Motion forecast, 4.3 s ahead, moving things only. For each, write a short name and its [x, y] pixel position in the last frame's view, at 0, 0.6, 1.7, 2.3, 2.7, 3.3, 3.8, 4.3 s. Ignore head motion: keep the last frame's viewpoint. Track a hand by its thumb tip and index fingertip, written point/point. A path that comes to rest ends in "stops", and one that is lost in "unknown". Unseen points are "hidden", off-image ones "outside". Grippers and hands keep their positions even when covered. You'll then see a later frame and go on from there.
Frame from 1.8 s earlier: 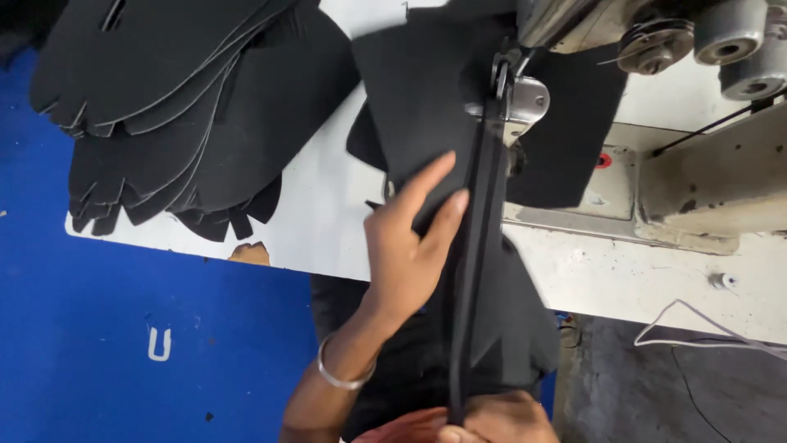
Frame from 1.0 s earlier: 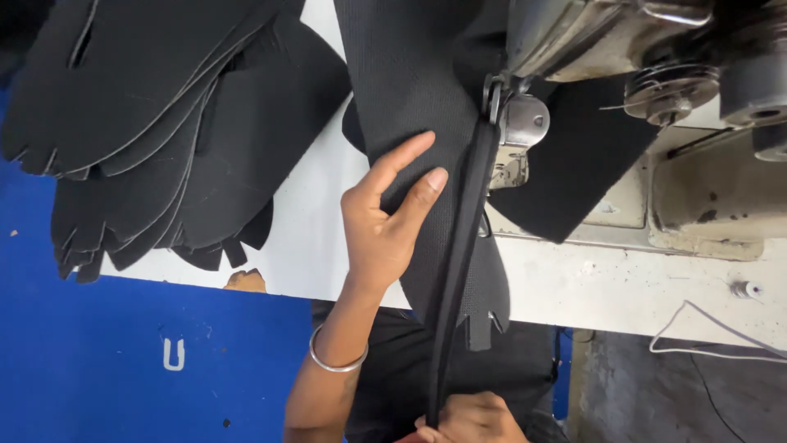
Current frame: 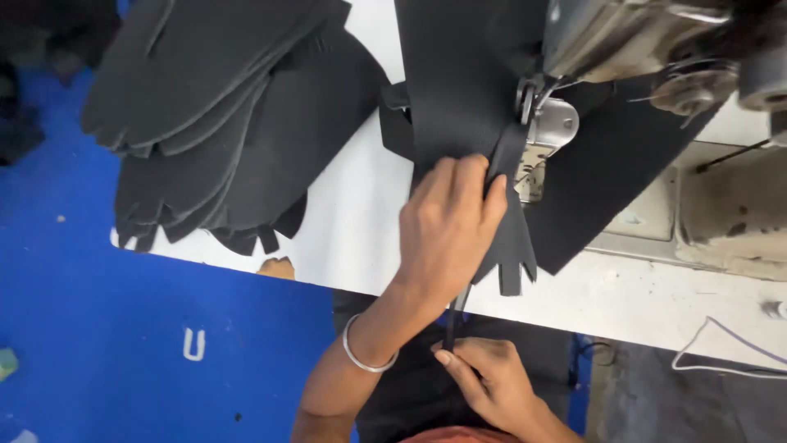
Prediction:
black fabric shoe upper: [473, 123] [477, 140] [498, 159] [521, 158] [532, 155] [518, 157] [528, 166] [506, 140]
black binding tape: [473, 265] [478, 263] [483, 220] [500, 231] [518, 230] [513, 231] [503, 239] [486, 218]
left hand: [497, 173]/[481, 159] [495, 189]/[493, 154] [480, 202]/[493, 168] [502, 182]/[513, 151] [511, 188]/[517, 144] [509, 187]/[513, 142] [500, 187]/[507, 142] [278, 126]/[262, 100]
right hand: [437, 350]/[439, 351] [542, 210]/[496, 208] [558, 207]/[552, 186] [575, 180]/[575, 157] [544, 187]/[564, 160] [492, 218]/[486, 205] [487, 207]/[476, 207] [472, 253]/[462, 256]

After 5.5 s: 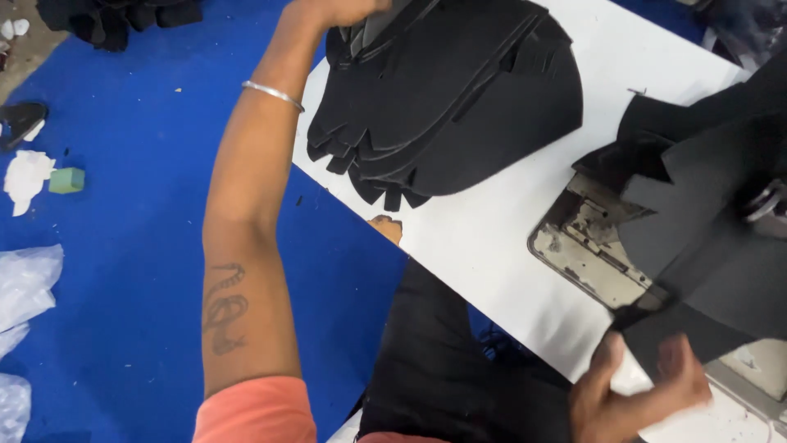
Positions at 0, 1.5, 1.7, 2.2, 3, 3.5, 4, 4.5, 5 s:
black fabric shoe upper: [719, 228] [719, 228] [719, 228] [719, 228] [719, 228] [736, 255] [750, 265] outside outside
black binding tape: [652, 302] [652, 302] [652, 302] [652, 302] [652, 302] [667, 315] [657, 321] [651, 310] [659, 317]
stack of black fabric cutouts: [393, 18] outside [497, 61] [482, 79] [538, 93] stops
right hand: [620, 342]/[645, 337] outside [516, 105]/[530, 80] [469, 129]/[456, 128] outside/[685, 283] [711, 312]/[707, 299] [683, 313]/[692, 289] [758, 391]/[738, 360] [741, 280]/[726, 281]

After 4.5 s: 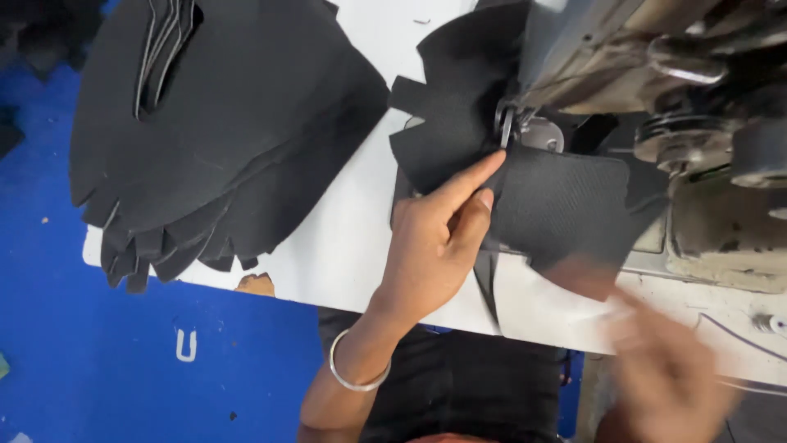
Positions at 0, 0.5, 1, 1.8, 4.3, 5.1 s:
black fabric shoe upper: [516, 172] [498, 176] [451, 161] [633, 165] stops
black fabric shoe upper: [209, 111] [209, 111] [209, 111] [209, 111] hidden [462, 206]
black binding tape: [487, 258] [498, 261] [499, 237] [463, 275] [477, 246] [478, 295]
left hand: [488, 199]/[498, 154] [498, 213]/[499, 156] [495, 222]/[492, 157] [445, 363]/[431, 304] unknown
right hand: [566, 313]/[552, 282] [533, 197]/[528, 201] [482, 217]/[470, 213] [493, 232]/[462, 242] [460, 298]/[473, 315] outside

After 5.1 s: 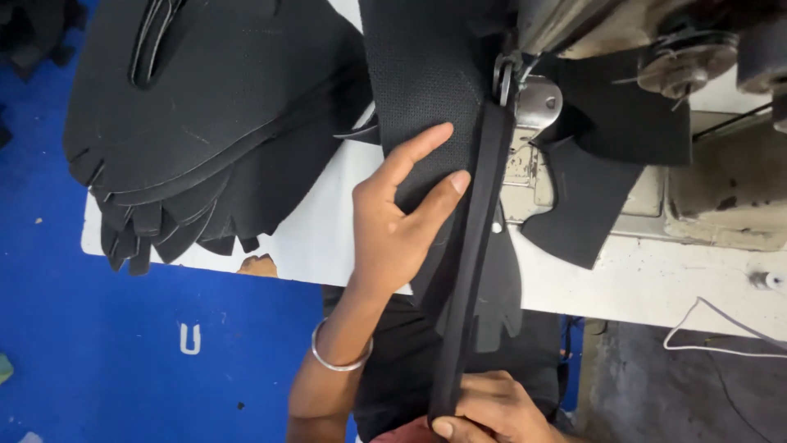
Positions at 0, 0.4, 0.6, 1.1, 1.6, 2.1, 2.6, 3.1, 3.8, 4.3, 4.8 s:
black fabric shoe upper: [449, 172] [449, 157] [449, 148] [456, 127] [464, 102] [477, 147] [490, 143] [506, 132] [508, 134] [494, 133] [511, 132]
black binding tape: [467, 271] [463, 262] [457, 259] [452, 252] [465, 273] [460, 262] [475, 221] [483, 222] [495, 219] [489, 212] [490, 231]
left hand: [461, 183]/[444, 135] [458, 175]/[443, 129] [456, 165]/[440, 118] [461, 131]/[445, 83] [508, 163]/[479, 114] [478, 192]/[488, 153] [471, 174]/[478, 133] [483, 163]/[484, 130] [489, 163]/[493, 116] [484, 165]/[488, 116] [484, 167]/[496, 119]
right hand: [438, 423]/[449, 421] [432, 405]/[452, 410] [416, 392]/[440, 400] [414, 373]/[419, 380] [441, 376]/[454, 384] [543, 203]/[534, 185] [529, 197]/[533, 160] [528, 180]/[536, 142] [491, 192]/[487, 182] [426, 212]/[427, 198] [635, 94]/[625, 105]

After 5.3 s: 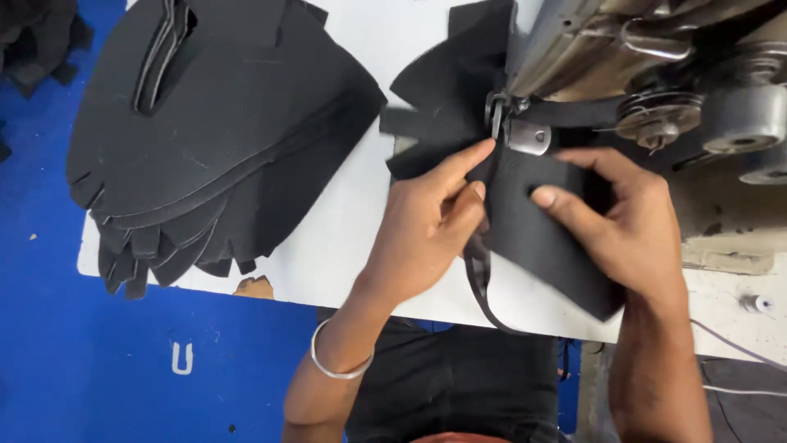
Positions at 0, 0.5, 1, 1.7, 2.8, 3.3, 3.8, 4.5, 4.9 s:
black fabric shoe upper: [510, 172] [499, 173] [461, 143] [435, 139] [448, 149] [439, 138] [640, 160] stops
black fabric shoe upper: [209, 111] [209, 111] [209, 111] [209, 111] [209, 111] [209, 111] [220, 102] [140, 223] [442, 224]
black binding tape: [477, 252] [486, 248] [499, 248] [484, 245] [462, 261] [456, 230] [470, 232] [459, 230] [472, 304]
left hand: [480, 192]/[492, 141] [482, 194]/[489, 142] [491, 206]/[487, 148] [478, 203]/[486, 143] [467, 129]/[442, 73] [445, 83]/[417, 29] [146, 74]/[102, 70] outside [451, 289]/[443, 252]
right hand: [549, 178]/[561, 163] [533, 181]/[536, 178] [507, 204]/[499, 188] [483, 183]/[462, 182] [428, 368]/[422, 376] [425, 310]/[442, 322] [428, 309]/[438, 319] [437, 317]/[441, 328] outside

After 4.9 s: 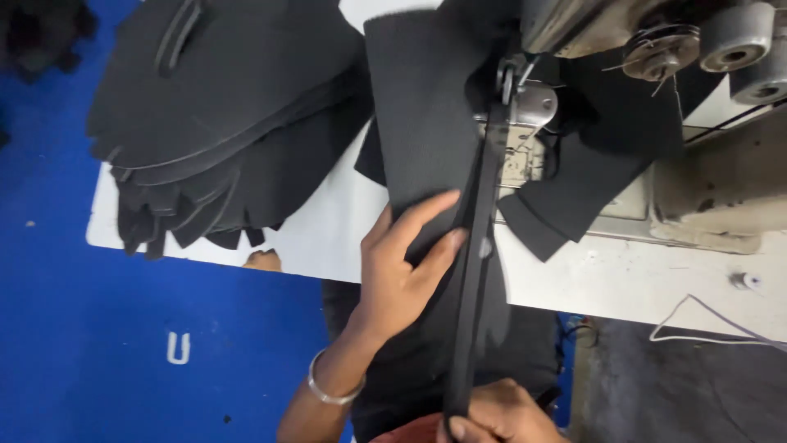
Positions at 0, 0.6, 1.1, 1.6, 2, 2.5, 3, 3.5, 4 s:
black fabric shoe upper: [449, 185] [461, 161] [469, 152] [474, 140] [480, 121] [496, 145] [507, 155] [505, 145] [517, 137]
black binding tape: [473, 271] [476, 265] [470, 260] [473, 249] [474, 240] [476, 246] [477, 235] [488, 202] [495, 213]
left hand: [455, 237]/[449, 200] [475, 189]/[465, 149] [480, 185]/[471, 142] [483, 150]/[476, 111] [498, 182]/[459, 129] [493, 196]/[508, 159] [487, 194]/[497, 150] [495, 163]/[502, 125] [502, 154]/[516, 124]
right hand: [454, 417]/[456, 428] [450, 418]/[446, 408] [428, 391]/[448, 395] [439, 366]/[437, 372] [442, 350]/[441, 355] [517, 211]/[525, 175] [575, 220]/[582, 195] [561, 165]/[561, 131] [550, 168]/[557, 131]

